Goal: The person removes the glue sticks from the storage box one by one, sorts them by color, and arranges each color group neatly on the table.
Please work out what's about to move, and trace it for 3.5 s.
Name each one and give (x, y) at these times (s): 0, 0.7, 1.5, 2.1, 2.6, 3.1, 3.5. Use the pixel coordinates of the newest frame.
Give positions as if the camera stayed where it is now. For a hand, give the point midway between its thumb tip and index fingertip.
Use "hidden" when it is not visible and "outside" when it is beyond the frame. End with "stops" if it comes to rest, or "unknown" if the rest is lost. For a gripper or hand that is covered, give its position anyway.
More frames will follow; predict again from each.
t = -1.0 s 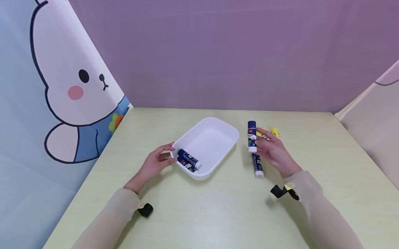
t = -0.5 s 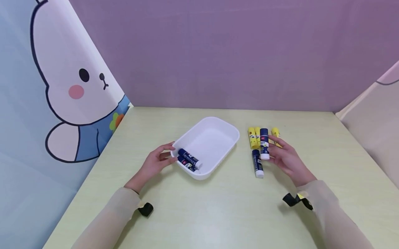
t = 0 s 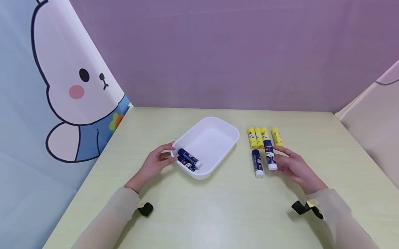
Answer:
dark blue glue stick: (270, 155) (270, 162) (266, 163) stops
right hand: (272, 152) (269, 157) (267, 160) (270, 158) (268, 149) (258, 141) (249, 137)

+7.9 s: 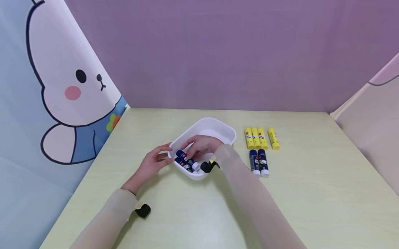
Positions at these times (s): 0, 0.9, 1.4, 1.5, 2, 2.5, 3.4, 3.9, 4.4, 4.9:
dark blue glue stick: (188, 160) (188, 155) (196, 147) (197, 146) (204, 142) (215, 139) (235, 140) (247, 141) (258, 146) (265, 153)
right hand: (183, 155) (184, 149) (192, 140) (193, 139) (202, 135) (213, 133) (233, 133) (246, 133) (257, 137) (264, 145)

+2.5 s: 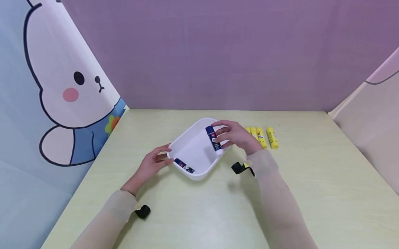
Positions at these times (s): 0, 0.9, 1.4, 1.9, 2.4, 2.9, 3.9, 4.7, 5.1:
dark blue glue stick: (214, 140) (234, 140) (246, 141) (257, 145) (264, 152) (271, 157) (271, 164) (272, 162) (271, 160)
right hand: (212, 133) (232, 133) (245, 133) (256, 137) (263, 144) (270, 150) (269, 157) (271, 155) (272, 149)

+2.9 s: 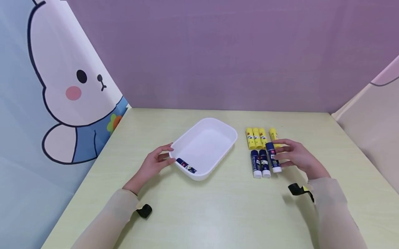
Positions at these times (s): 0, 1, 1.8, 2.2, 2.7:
right hand: (272, 149) (271, 156) (273, 155) (274, 149) (263, 139)

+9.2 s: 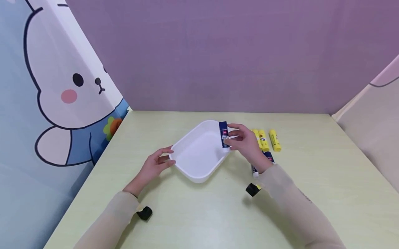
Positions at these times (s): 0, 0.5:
dark blue glue stick: (224, 136) (241, 137)
right hand: (225, 133) (242, 134)

